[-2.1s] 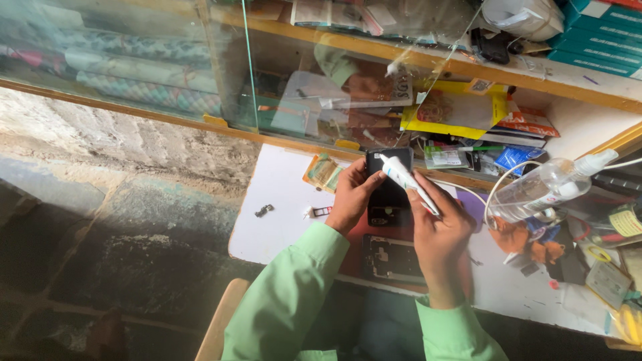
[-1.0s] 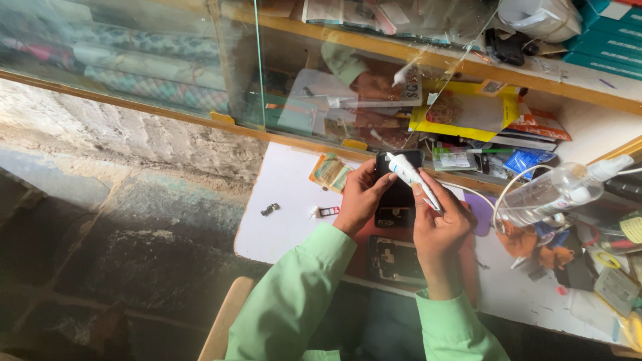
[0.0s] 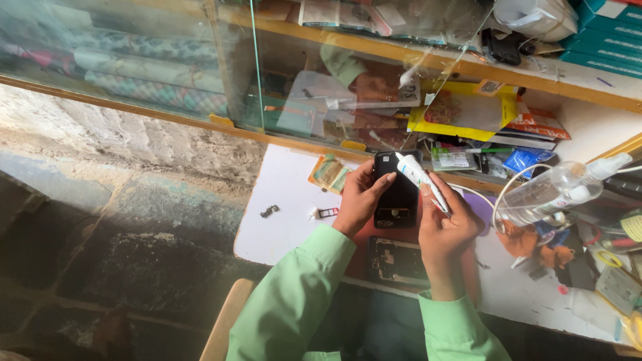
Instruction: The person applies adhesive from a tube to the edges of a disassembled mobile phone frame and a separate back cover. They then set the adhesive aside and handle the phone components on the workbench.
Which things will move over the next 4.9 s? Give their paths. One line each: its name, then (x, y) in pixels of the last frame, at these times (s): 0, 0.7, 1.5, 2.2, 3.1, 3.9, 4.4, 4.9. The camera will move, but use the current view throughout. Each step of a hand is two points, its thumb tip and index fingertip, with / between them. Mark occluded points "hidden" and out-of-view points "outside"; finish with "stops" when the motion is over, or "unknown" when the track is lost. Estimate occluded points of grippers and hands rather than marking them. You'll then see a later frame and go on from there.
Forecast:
white adhesive tube: (419, 178) (433, 180) (445, 181) (483, 223) (395, 205) (402, 205) (411, 206) (422, 207)
black phone panel with orange flex cable: (397, 191) (395, 190) (396, 189) (383, 185) (401, 205) stops
left hand: (392, 176)/(394, 165) (392, 176)/(394, 165) (391, 175)/(395, 164) (365, 176)/(359, 165) (381, 205)/(372, 193) stops
right hand: (426, 188)/(435, 173) (436, 188)/(446, 174) (448, 189)/(459, 176) (489, 230)/(499, 219) (400, 212)/(407, 200) (406, 214)/(411, 201) (415, 214)/(421, 201) (426, 215)/(432, 202)

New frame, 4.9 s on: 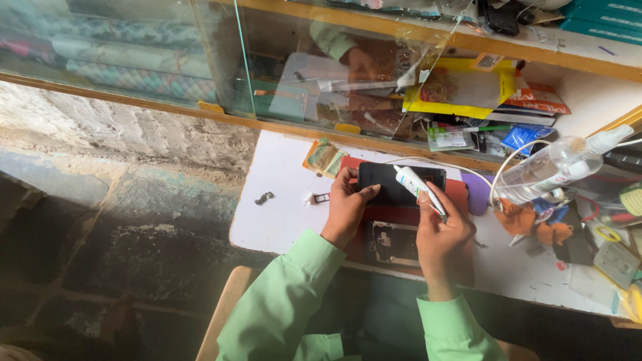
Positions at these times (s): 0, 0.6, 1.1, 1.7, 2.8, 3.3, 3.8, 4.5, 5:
white adhesive tube: (418, 188) (433, 188) (445, 191) (460, 194) (475, 198) (475, 204) (473, 209) (470, 214) (478, 232)
right hand: (422, 195)/(428, 182) (437, 195)/(444, 184) (450, 198)/(458, 187) (464, 200)/(470, 187) (479, 205)/(489, 196) (478, 209)/(488, 200) (476, 215)/(486, 205) (476, 222)/(485, 211) (483, 237)/(492, 227)

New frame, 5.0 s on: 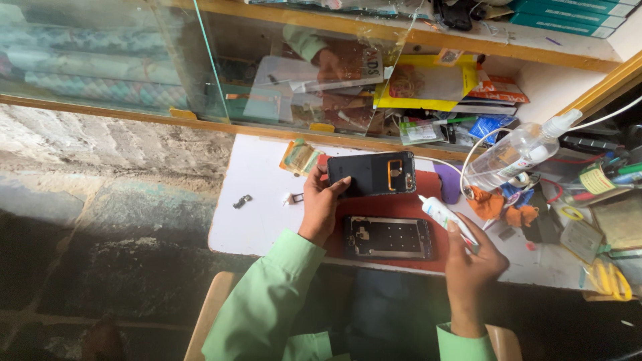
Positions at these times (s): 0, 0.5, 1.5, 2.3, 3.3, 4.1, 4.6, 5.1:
white adhesive tube: (447, 220) (375, 185) (363, 178) (385, 179) (412, 180) (436, 182) (444, 188) (443, 191)
right hand: (452, 224)/(460, 214) (381, 192)/(387, 180) (367, 183)/(371, 172) (389, 183)/(395, 171) (416, 184)/(422, 172) (439, 186)/(446, 176) (448, 192)/(455, 182) (447, 193)/(454, 184)

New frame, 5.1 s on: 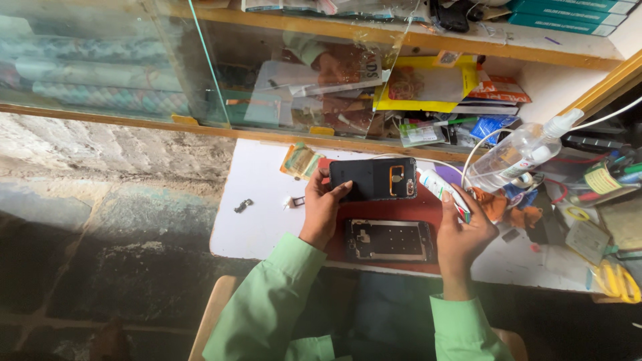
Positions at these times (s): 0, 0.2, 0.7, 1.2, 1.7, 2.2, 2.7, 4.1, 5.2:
white adhesive tube: (443, 193) (443, 193) (442, 196) (439, 209) (462, 234) (431, 259) (335, 266) (313, 272) (300, 272)
black phone panel with orange flex cable: (373, 179) (374, 177) (373, 179) (373, 178) (372, 180) (372, 208) stops
small white tube cap: (287, 202) (287, 202) (287, 202) (287, 202) (287, 202) (287, 202) (287, 202) (354, 228) hidden
orange cloth: (502, 210) (502, 210) (502, 210) (502, 210) (502, 210) (502, 210) (502, 210) (502, 210) (485, 203)
left hand: (349, 182)/(338, 172) (348, 182)/(339, 172) (349, 182)/(339, 172) (349, 182)/(338, 172) (349, 183)/(340, 172) (366, 200)/(337, 170) (343, 271)/(330, 228) (310, 248)/(321, 221) (316, 262)/(313, 224)
right hand: (447, 195)/(455, 186) (448, 197)/(454, 187) (445, 198)/(453, 188) (445, 213)/(453, 203) (471, 237)/(473, 228) (445, 270)/(437, 249) (360, 275)/(342, 263) (361, 235)/(355, 222) (490, 193)/(495, 192)

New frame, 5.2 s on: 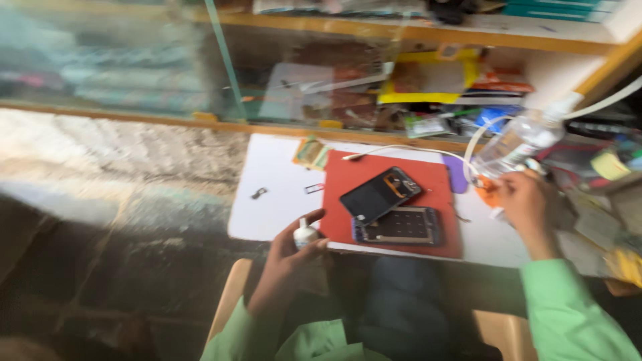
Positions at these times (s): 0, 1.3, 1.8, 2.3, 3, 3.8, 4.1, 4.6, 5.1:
white adhesive tube: (311, 253) (346, 249) hidden hidden (375, 279) (353, 262) (354, 259) (352, 265) (350, 267)
orange cloth: (492, 191) (345, 212) (353, 208) (359, 214) (379, 251) (547, 188) stops
left hand: (326, 242)/(323, 210) (363, 241)/(360, 204) (367, 243)/(352, 201) (370, 248)/(360, 222) (384, 283)/(382, 240) (354, 234)/(364, 224) (353, 228)/(365, 215) (358, 236)/(369, 219) (358, 241)/(368, 223)
right hand: (497, 181)/(502, 180) (355, 216)/(353, 205) (366, 217)/(361, 206) (381, 219)/(376, 206) (388, 260)/(382, 252) (553, 191)/(554, 191) (553, 196)/(556, 191) (393, 227)/(388, 217) (383, 219)/(376, 212)

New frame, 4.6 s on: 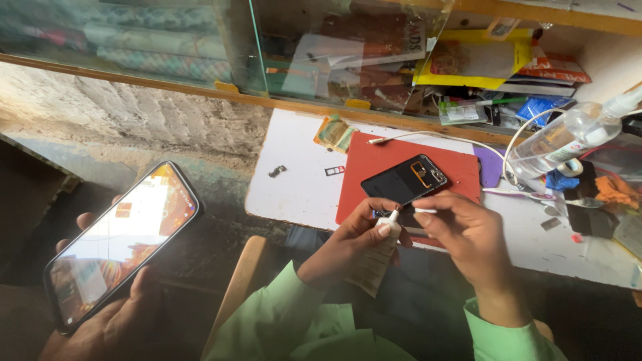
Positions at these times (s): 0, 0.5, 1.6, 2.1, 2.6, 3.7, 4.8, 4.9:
white adhesive tube: (376, 255) (374, 257) (371, 261) (370, 262) (369, 261) (367, 260) (358, 255) (358, 254)
small white tube cap: (425, 211) (415, 204) (403, 211) (399, 211) hidden (396, 208) (391, 190) (392, 188)
left hand: (386, 226)/(398, 209) (385, 230)/(397, 213) (382, 235)/(397, 219) (376, 230)/(396, 216) (378, 232)/(393, 216) (373, 228)/(390, 215) (361, 223)/(380, 201) (361, 223)/(379, 201)
right hand: (423, 220)/(419, 208) (414, 209)/(407, 201) (409, 216)/(402, 208) (411, 215)/(400, 209) (406, 212)/(402, 205) (406, 214)/(396, 207) (394, 196)/(386, 183) (395, 195)/(387, 183)

